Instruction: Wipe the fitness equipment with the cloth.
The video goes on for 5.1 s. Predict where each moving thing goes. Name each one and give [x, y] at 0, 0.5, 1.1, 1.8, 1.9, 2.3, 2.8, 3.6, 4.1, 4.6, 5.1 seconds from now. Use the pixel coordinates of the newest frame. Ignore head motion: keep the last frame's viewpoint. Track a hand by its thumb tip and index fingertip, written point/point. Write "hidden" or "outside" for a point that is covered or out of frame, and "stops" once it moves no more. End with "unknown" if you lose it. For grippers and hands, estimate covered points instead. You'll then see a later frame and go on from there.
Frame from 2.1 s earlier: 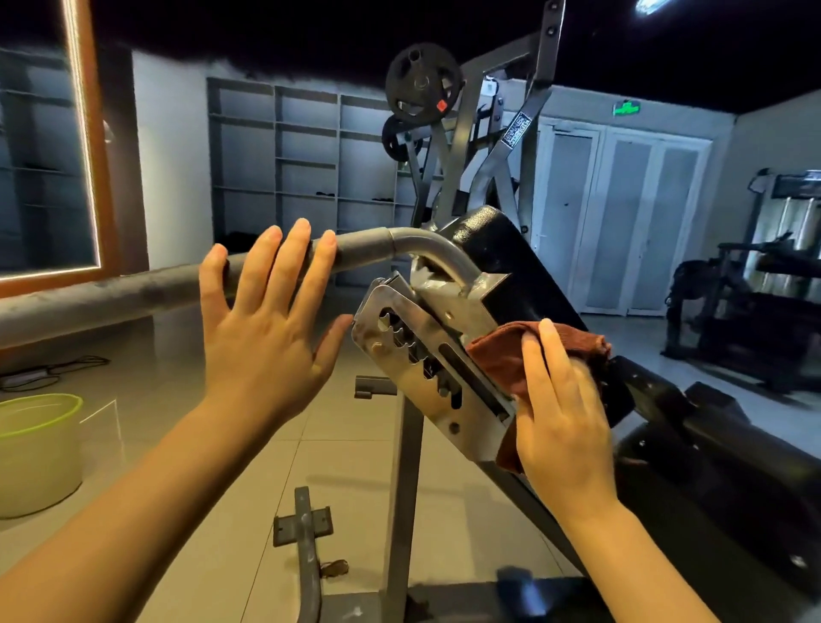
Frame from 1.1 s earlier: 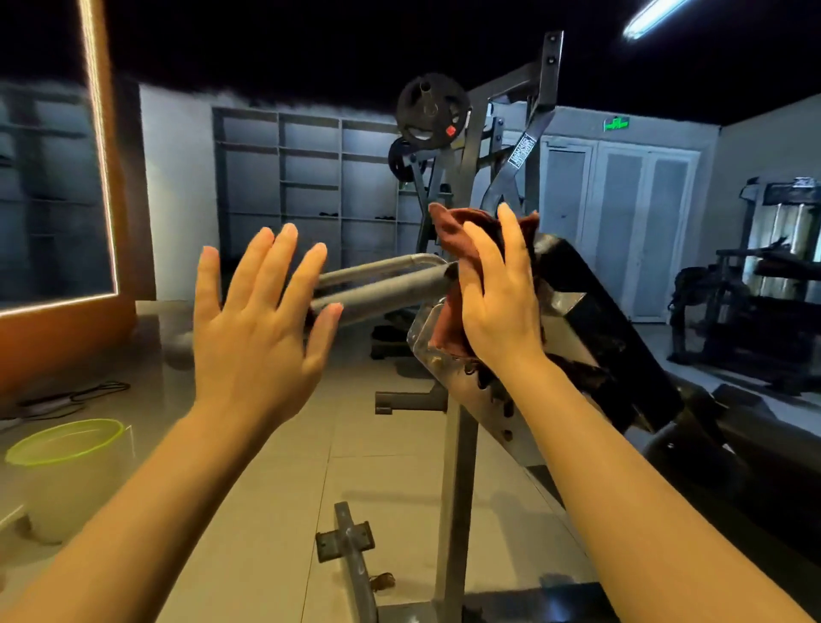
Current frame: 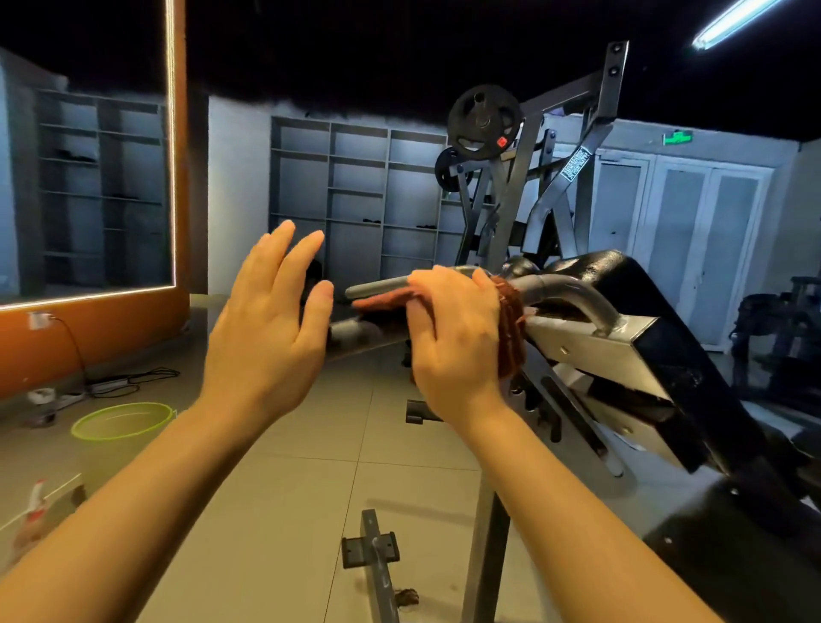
reddish-brown cloth: [488, 315] [508, 315] [363, 349] [461, 319] [389, 345] [439, 344] [417, 336] [435, 334] [207, 375] [192, 450] [231, 432]
left hand: [321, 281]/[311, 227] [275, 282]/[275, 243] [245, 271]/[262, 231] [249, 277]/[276, 242] [235, 279]/[275, 242] [258, 284]/[291, 244] [225, 280]/[282, 241] [236, 276]/[281, 239] [182, 326]/[232, 293] [214, 420]/[220, 394] [258, 392]/[247, 393]
right hand: [416, 292]/[408, 282] [491, 284]/[489, 264] [284, 350]/[291, 307] [431, 301]/[423, 288] [328, 339]/[327, 309] [414, 312]/[401, 301] [414, 317]/[392, 294] [430, 302]/[415, 299] [189, 392]/[211, 337] [211, 397]/[210, 387] [254, 411]/[253, 412]

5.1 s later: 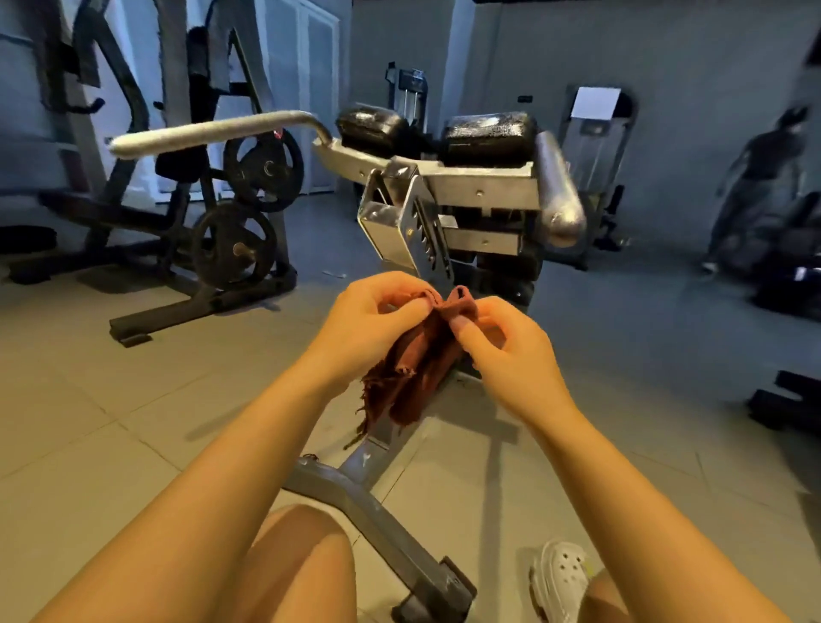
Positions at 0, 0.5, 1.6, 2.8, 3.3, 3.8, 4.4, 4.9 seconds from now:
reddish-brown cloth: [416, 356] [425, 299] [584, 141] [583, 141] [555, 167] [606, 211] [574, 149] [566, 200]
left hand: [426, 299]/[443, 300] [417, 237]/[433, 236] [432, 202]/[440, 174] stops
right hand: [450, 316]/[443, 319] [476, 248]/[455, 256] [546, 153]/[546, 118] [548, 156]/[552, 131] [537, 189]/[528, 120] [577, 256]/[581, 165] [547, 162]/[544, 112] [549, 229]/[539, 151]

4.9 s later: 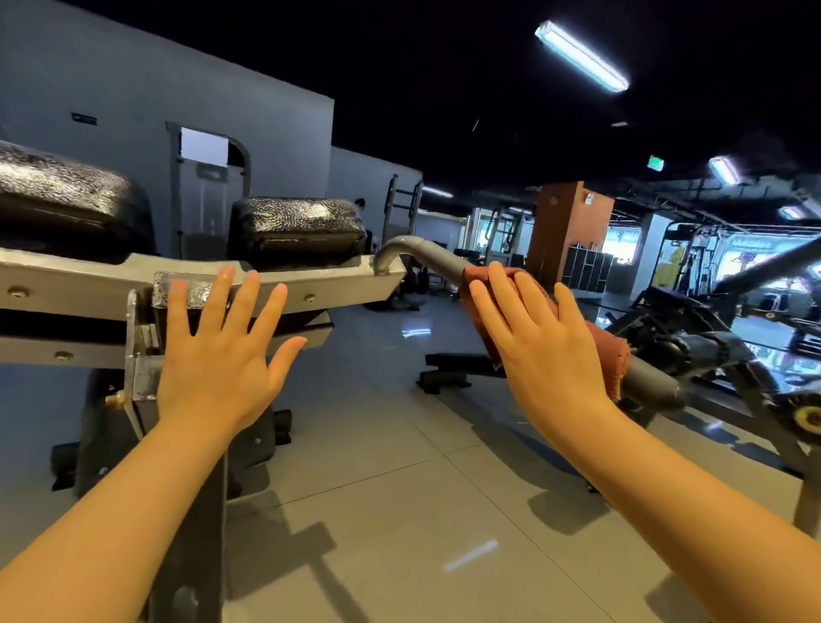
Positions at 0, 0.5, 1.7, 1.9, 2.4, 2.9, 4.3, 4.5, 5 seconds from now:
reddish-brown cloth: [545, 328] [545, 320] [289, 226] [300, 237] [259, 236] [327, 223] [361, 289] [281, 287] [329, 292]
left hand: [296, 337]/[270, 286] [297, 340]/[275, 292] [200, 273]/[187, 232] [200, 273]/[186, 235] [195, 274]/[177, 239] [196, 270]/[177, 235] [200, 272]/[180, 241] [204, 278]/[182, 247] [215, 286]/[199, 250]
right hand: [511, 351]/[487, 274] [508, 339]/[496, 272] [260, 222]/[241, 205] [283, 231]/[277, 221] [218, 230]/[207, 226] [329, 219]/[318, 209] [327, 281]/[326, 262] [251, 288]/[247, 263] [288, 289]/[286, 269]

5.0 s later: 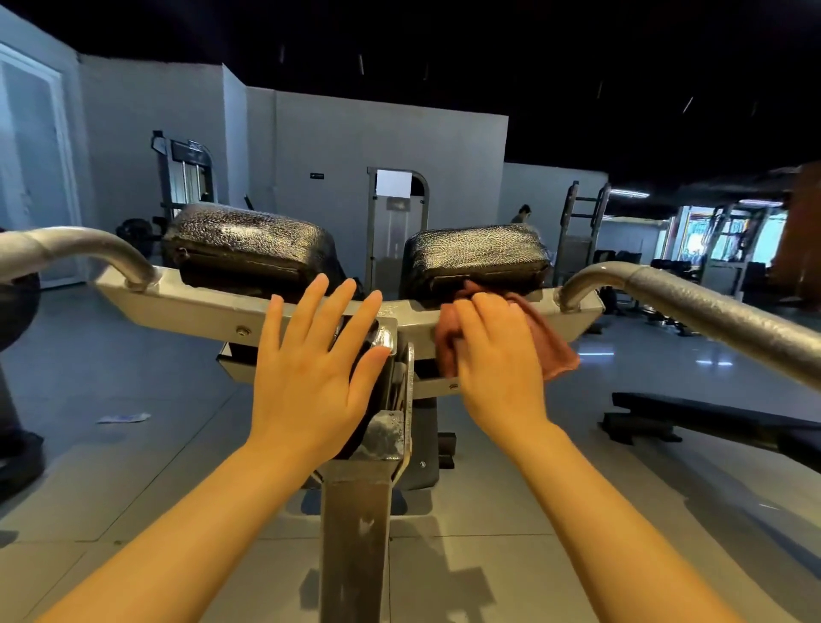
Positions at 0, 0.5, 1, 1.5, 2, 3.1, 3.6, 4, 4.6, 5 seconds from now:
reddish-brown cloth: [504, 338] [561, 331] [439, 345] [487, 415] [425, 486] [411, 499] [423, 609] [457, 546] [496, 433] [488, 256]
left hand: [381, 337]/[371, 295] [376, 332]/[361, 295] [373, 334]/[360, 298] [463, 323]/[462, 295] [440, 361]/[435, 363] [255, 382]/[282, 381] [357, 471]/[380, 463] [403, 447]/[403, 424] [414, 333]/[430, 331] [389, 315]/[384, 289]
right hand: [457, 334]/[456, 309] [526, 334]/[524, 309] [438, 321]/[421, 309] [468, 311]/[456, 277] [426, 375]/[426, 362] [516, 331]/[508, 337] [450, 397]/[449, 426] [450, 433]/[428, 418] [542, 315]/[535, 305] [429, 282]/[440, 232]

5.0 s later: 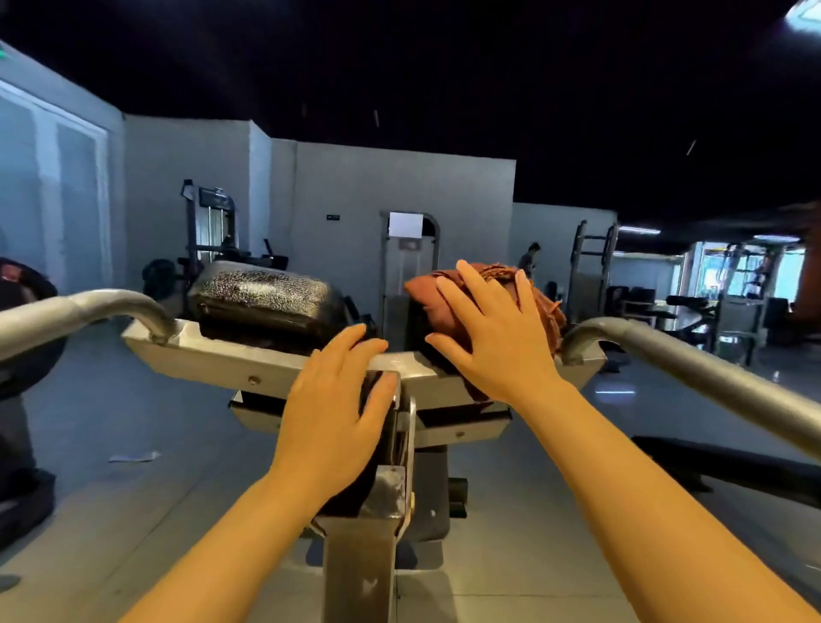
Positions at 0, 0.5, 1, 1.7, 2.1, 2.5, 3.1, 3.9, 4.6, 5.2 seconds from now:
reddish-brown cloth: [488, 308] [454, 303] [504, 309] [479, 314] [446, 344] [483, 363] [371, 395] [389, 496] [347, 534] [357, 535]
left hand: [391, 368]/[387, 341] [360, 373]/[358, 324] [351, 376]/[349, 328] [347, 390]/[342, 337] [341, 383]/[332, 335] [307, 383]/[300, 340] [297, 382]/[292, 341] [262, 495]/[280, 439] [249, 505]/[289, 463] [252, 527]/[296, 460]
right hand: [431, 333]/[442, 285] [391, 294]/[385, 290] [460, 292]/[451, 278] [447, 302]/[435, 279] [420, 383]/[396, 355] [492, 367]/[468, 340] [369, 433]/[370, 386] [379, 518]/[380, 473] [344, 559]/[356, 499] [332, 569]/[353, 496]

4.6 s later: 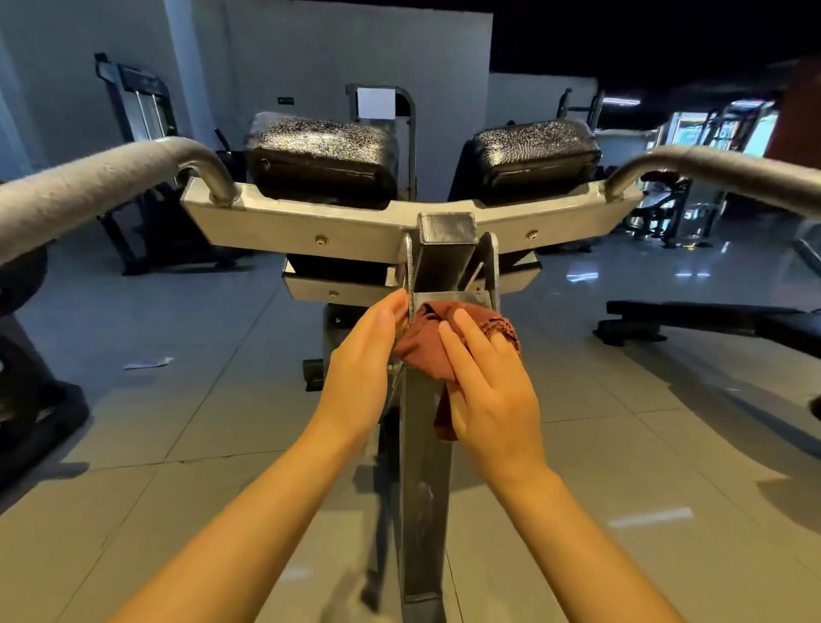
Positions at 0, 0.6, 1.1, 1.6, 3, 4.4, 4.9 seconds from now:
reddish-brown cloth: [453, 344] [463, 343] [462, 401] [420, 392] [434, 435] [435, 383] [431, 510]
left hand: [391, 314]/[410, 285] [400, 329]/[409, 286] [381, 328]/[400, 286] [356, 387]/[379, 366] [382, 395]/[396, 383] [389, 393]/[399, 381] [397, 421]/[381, 392]
right hand: [456, 360]/[453, 320] [449, 367]/[451, 317] [461, 422]/[457, 373] [406, 420]/[403, 381] [422, 452]/[418, 420] [425, 392]/[405, 369] [435, 531]/[417, 499]

